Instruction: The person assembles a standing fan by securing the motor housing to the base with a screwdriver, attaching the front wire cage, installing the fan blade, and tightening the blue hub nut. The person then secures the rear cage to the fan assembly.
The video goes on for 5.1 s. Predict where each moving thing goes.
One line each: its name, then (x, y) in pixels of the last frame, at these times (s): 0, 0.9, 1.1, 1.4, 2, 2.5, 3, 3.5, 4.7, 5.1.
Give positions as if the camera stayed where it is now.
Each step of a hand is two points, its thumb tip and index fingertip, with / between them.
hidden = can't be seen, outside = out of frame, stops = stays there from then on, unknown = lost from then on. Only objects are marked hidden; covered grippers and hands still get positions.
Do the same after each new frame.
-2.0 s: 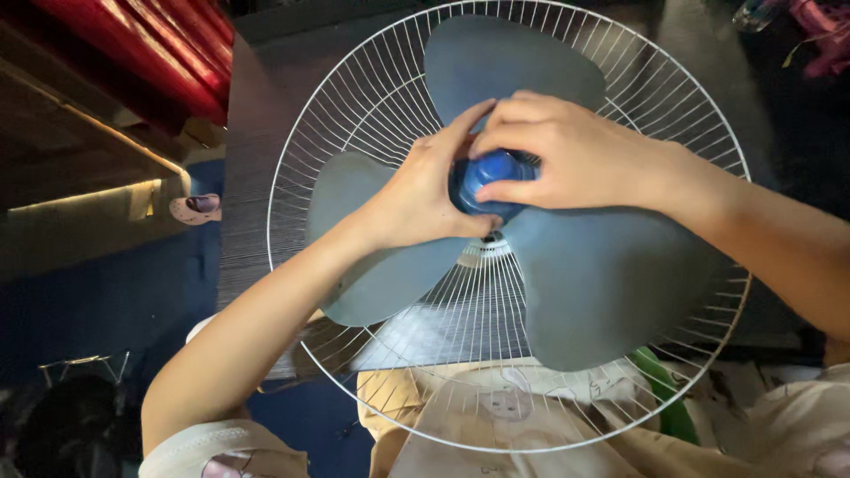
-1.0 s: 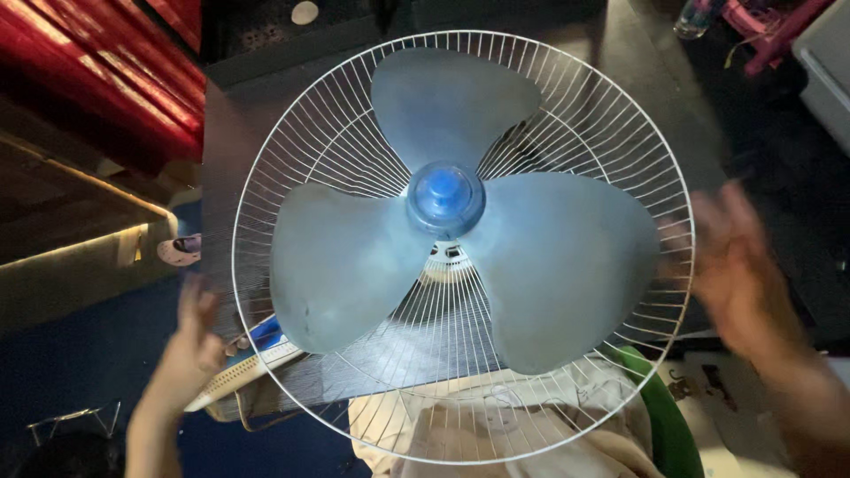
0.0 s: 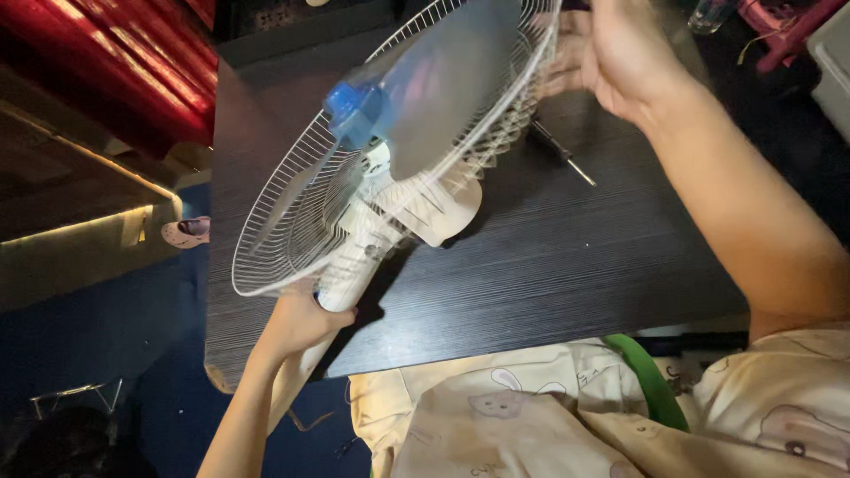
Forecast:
white fan with wire cage and gray blades: (388, 173) (397, 178) (401, 184) (401, 188) (397, 196) stops
blue hub nut: (345, 102) (341, 116) (333, 124) (338, 130) (336, 139) (340, 146) stops
black-handled screwdriver: (552, 143) (555, 165) (539, 191) (441, 273) (409, 290) (408, 299) (403, 289) (417, 283) (430, 280) (425, 280)
left hand: (350, 312)/(338, 262) (410, 289)/(394, 240) (418, 291)/(400, 258) (423, 295)/(409, 268) (418, 298)/(402, 263) (421, 299)/(406, 270) (412, 288)/(410, 284) (414, 285)/(400, 274) (420, 290)/(389, 265) (415, 288)/(400, 269)
right hand: outside (561, 170)/(572, 148) (545, 208)/(569, 167) (465, 273)/(496, 249) (435, 292)/(454, 277) (450, 292)/(457, 312) (426, 307)/(448, 275) (432, 306)/(456, 283) (446, 305)/(446, 285) (437, 313)/(455, 283)

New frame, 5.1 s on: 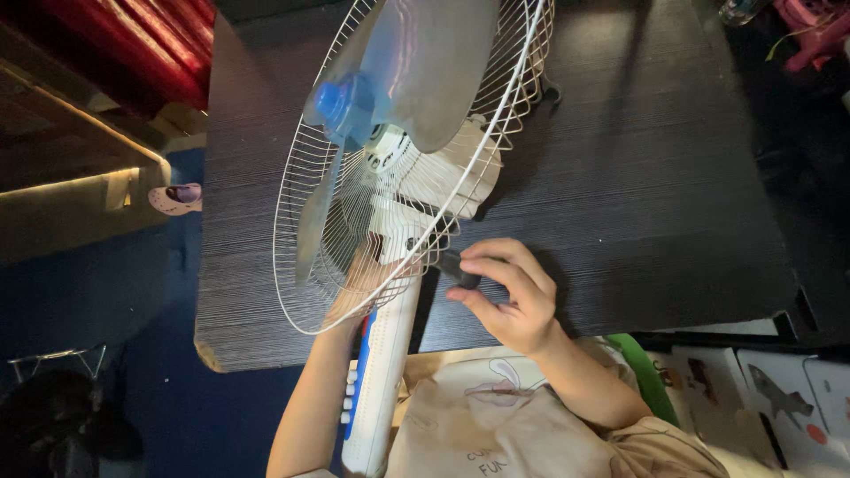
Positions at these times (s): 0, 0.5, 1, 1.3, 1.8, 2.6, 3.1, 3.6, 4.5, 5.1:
white fan with wire cage and gray blades: (394, 162) (394, 164) (394, 165) (394, 165) (396, 171) (396, 179) (398, 171) stops
black-handled screwdriver: (454, 266) (455, 262) (450, 262) (452, 262) (454, 267) (462, 269) (463, 269) (465, 261) (462, 266) (479, 263)
left hand: (414, 260)/(396, 238) (413, 260)/(403, 246) (413, 263)/(399, 249) (414, 263)/(403, 249) (414, 271)/(401, 250) (412, 278)/(402, 253) (406, 267)/(397, 243) (412, 265)/(410, 249) stops
right hand: (448, 292)/(471, 264) (466, 277)/(468, 260) (451, 288)/(450, 269) (460, 274)/(467, 258) (455, 286)/(460, 270) (452, 291)/(463, 276) (452, 280)/(465, 264) (462, 277)/(466, 262) (463, 292)/(461, 278) (460, 293)/(460, 276)

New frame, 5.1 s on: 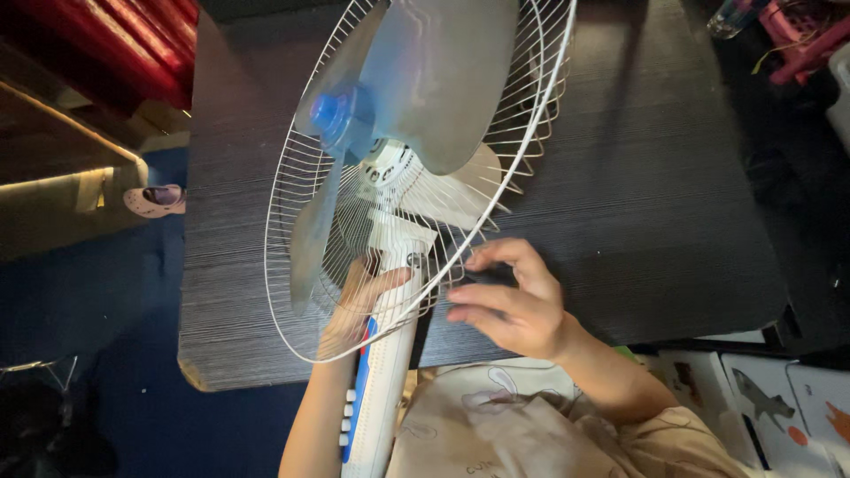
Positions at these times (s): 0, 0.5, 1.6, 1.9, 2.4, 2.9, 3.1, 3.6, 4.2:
black-handled screwdriver: (478, 274) (478, 276) (475, 281) (474, 286) (473, 274) (484, 275) (478, 282) (488, 291) (472, 298)
left hand: (406, 274)/(406, 254) (400, 269)/(403, 255) (395, 272)/(381, 255) (408, 283)/(403, 261) (402, 276)/(391, 255) (400, 276)/(399, 257) (400, 277)/(384, 258) (406, 313)/(379, 273) (419, 295)/(414, 272)
right hand: (459, 304)/(460, 287) (463, 299)/(473, 272) (464, 304)/(477, 279) (462, 318)/(483, 281) (473, 293)/(478, 275) (477, 287)/(483, 261) (467, 288)/(479, 265) (473, 303)/(502, 265) (479, 306)/(477, 310)

